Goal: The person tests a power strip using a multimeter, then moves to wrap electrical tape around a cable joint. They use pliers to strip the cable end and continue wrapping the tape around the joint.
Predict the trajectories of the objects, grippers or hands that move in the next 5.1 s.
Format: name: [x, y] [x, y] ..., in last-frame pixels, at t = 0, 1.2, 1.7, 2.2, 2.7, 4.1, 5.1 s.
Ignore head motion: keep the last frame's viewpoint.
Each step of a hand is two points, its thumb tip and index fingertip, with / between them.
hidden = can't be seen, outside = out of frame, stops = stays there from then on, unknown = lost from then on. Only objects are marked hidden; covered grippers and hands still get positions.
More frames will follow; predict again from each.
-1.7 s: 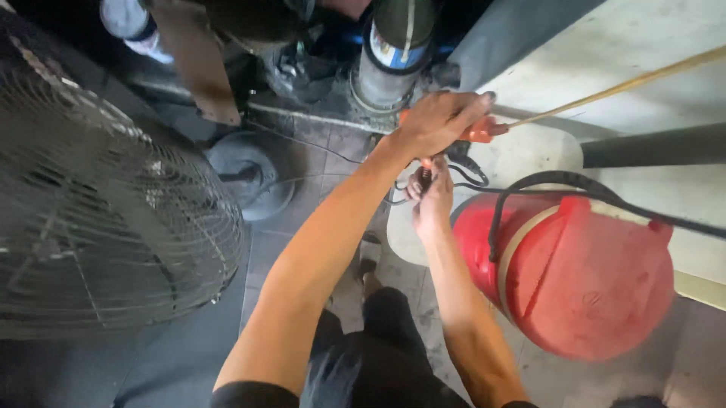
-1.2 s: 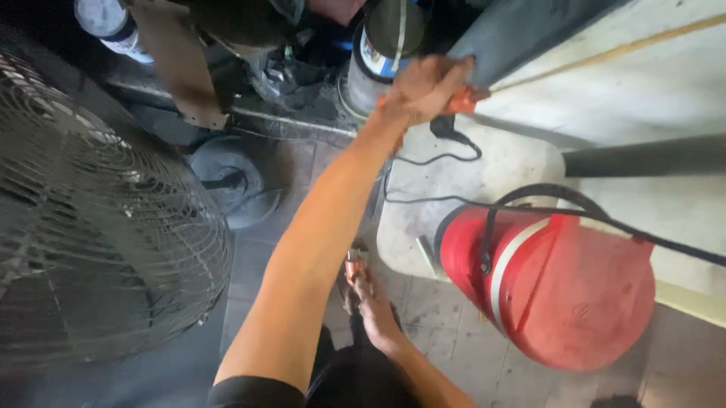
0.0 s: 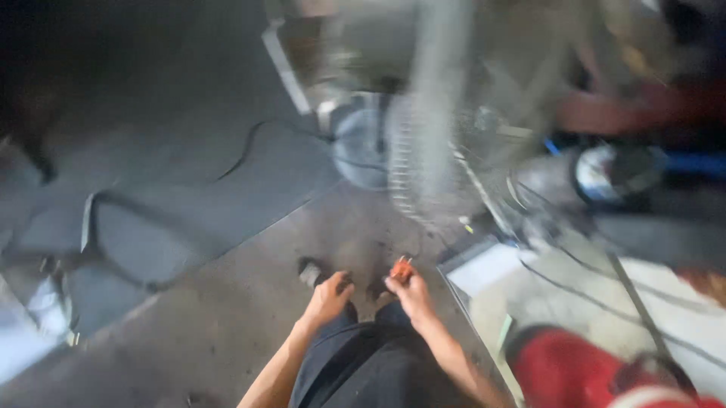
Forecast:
orange plug with black cord: [400, 271] [19, 75] outside outside outside outside outside
left hand: [351, 287]/[345, 271] [116, 312]/[125, 311] outside outside outside outside outside
right hand: [388, 281]/[393, 273] [3, 85]/[6, 75] outside outside outside outside outside

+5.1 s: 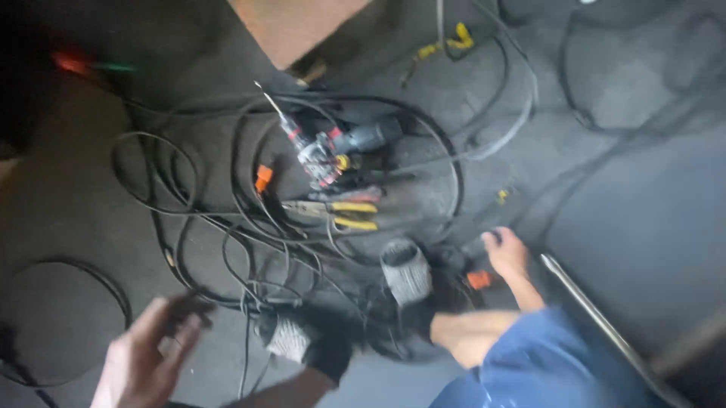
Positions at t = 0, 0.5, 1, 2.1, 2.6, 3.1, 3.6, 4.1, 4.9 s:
grey cable with taped joint: [503, 197] [515, 188] [258, 300] outside [189, 384] outside outside outside outside
left hand: [197, 326]/[193, 305] [250, 369]/[249, 324] [290, 323]/[283, 278] outside outside outside outside outside outside
right hand: [481, 244]/[489, 235] [490, 211]/[495, 201] [289, 340]/[279, 312] [163, 331]/[120, 327] [264, 305]/[227, 323] [213, 366]/[181, 383] outside/[141, 399] [178, 392]/[181, 399] outside

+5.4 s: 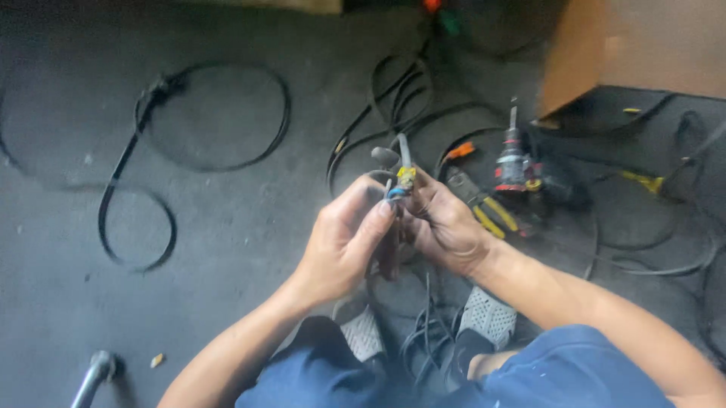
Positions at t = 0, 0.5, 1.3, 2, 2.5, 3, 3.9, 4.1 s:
grey cable with taped joint: [402, 186] [430, 192] [406, 261] [417, 274] [410, 269] [415, 257] [414, 266] [411, 260]
long yellow tape strip: hidden hidden [415, 255] [414, 260] [397, 256] [429, 248] [391, 251] [388, 236]
left hand: [389, 208]/[397, 217] [409, 211]/[409, 202] [375, 281]/[388, 271] [392, 304]/[401, 285] [404, 291]/[402, 277] [405, 273]/[402, 260] [408, 282]/[405, 270] [404, 277]/[403, 264]
right hand: [409, 192]/[386, 169] [461, 199]/[453, 199] [428, 257]/[421, 247] [409, 246]/[409, 242] [412, 253]/[389, 241] [447, 255]/[447, 250] [414, 265]/[404, 254] [415, 257]/[395, 218]

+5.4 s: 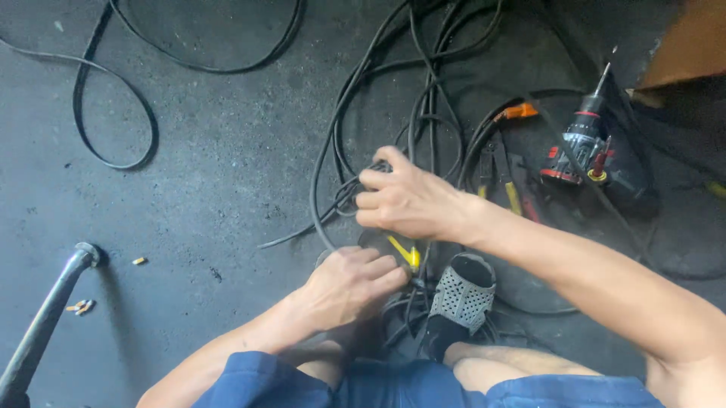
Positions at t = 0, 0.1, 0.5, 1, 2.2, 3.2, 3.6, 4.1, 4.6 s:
grey cable with taped joint: [414, 275] [413, 278] [415, 259] [410, 251] [404, 250] [413, 255] [411, 251] [410, 273] [403, 251]
long yellow tape strip: [402, 249] [389, 249] [402, 242] [440, 237] [441, 262] [402, 228] [453, 251] [390, 232] [391, 193]
left hand: [386, 300]/[397, 282] [383, 299]/[387, 284] [398, 278]/[404, 262] [391, 269]/[391, 255] [385, 262]/[386, 250] [398, 272]/[399, 258] [386, 259]/[384, 247] [391, 289]/[390, 276] [388, 265]/[390, 258]
right hand: [375, 219]/[381, 218] [369, 207]/[356, 203] [407, 258]/[383, 226] [459, 242]/[458, 230] [468, 282]/[477, 271] [407, 246]/[391, 220] [484, 268]/[487, 258] [374, 190]/[360, 168] [399, 230]/[391, 214]

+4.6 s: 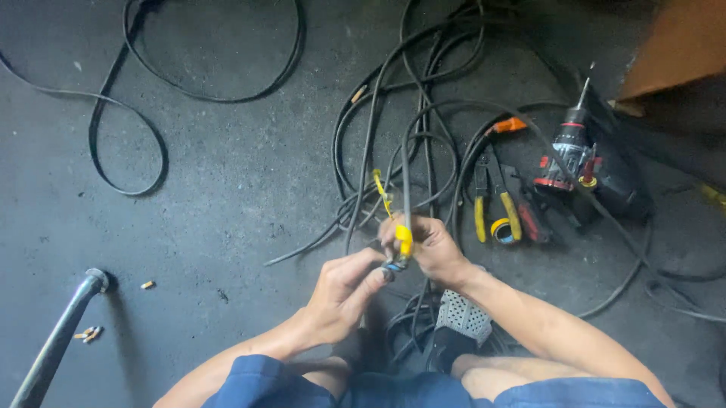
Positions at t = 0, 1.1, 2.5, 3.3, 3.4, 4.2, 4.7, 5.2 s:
grey cable with taped joint: [399, 262] [355, 252] [347, 259] [358, 260] [361, 255] [384, 265] [370, 264] [366, 258]
long yellow tape strip: [388, 209] [283, 53] [405, 112] stops
short yellow tape strip: hidden [362, 235] [350, 252] [361, 246] [364, 242] [386, 247] [363, 248] [379, 250]
left hand: [385, 275]/[387, 269] [337, 266]/[345, 267] [336, 259]/[343, 266] [353, 269]/[354, 266] [351, 262]/[358, 260] [371, 276]/[367, 263] [363, 274]/[365, 269] [352, 261]/[355, 266]
right hand: [395, 243]/[388, 227] [352, 135]/[312, 58] [370, 254]/[351, 241] [398, 243]/[387, 237] [370, 262]/[353, 233] [392, 248]/[397, 236] [419, 162]/[420, 155] [393, 263]/[392, 250]

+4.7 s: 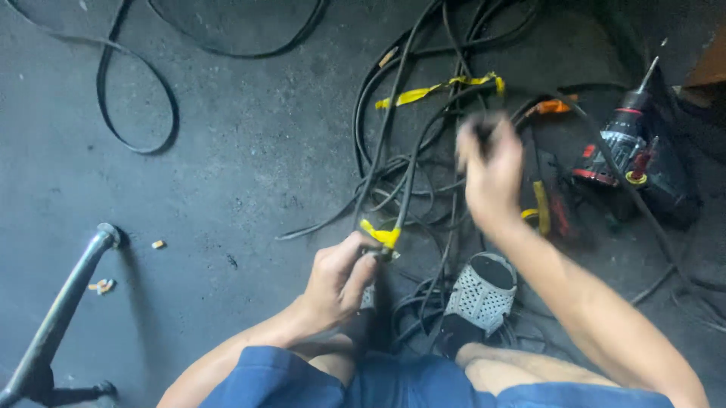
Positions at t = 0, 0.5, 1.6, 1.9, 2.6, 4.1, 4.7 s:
grey cable with taped joint: [386, 250] [382, 244] [386, 235] [380, 241] [373, 249] [378, 240] [397, 273]
short yellow tape strip: [379, 233] [396, 236] [374, 212] [399, 243] [366, 220] [356, 213] [382, 233]
left hand: [377, 261]/[380, 256] [366, 246]/[368, 251] [364, 238]/[378, 246] [362, 237]/[370, 247] [362, 257]/[367, 262] [356, 240]/[371, 248] [392, 282]/[377, 275]
right hand: [450, 143]/[451, 135] [410, 251]/[410, 238] [385, 227]/[380, 184] [414, 248]/[420, 252] [434, 188]/[430, 197] [385, 257]/[379, 228] [379, 218]/[389, 208]

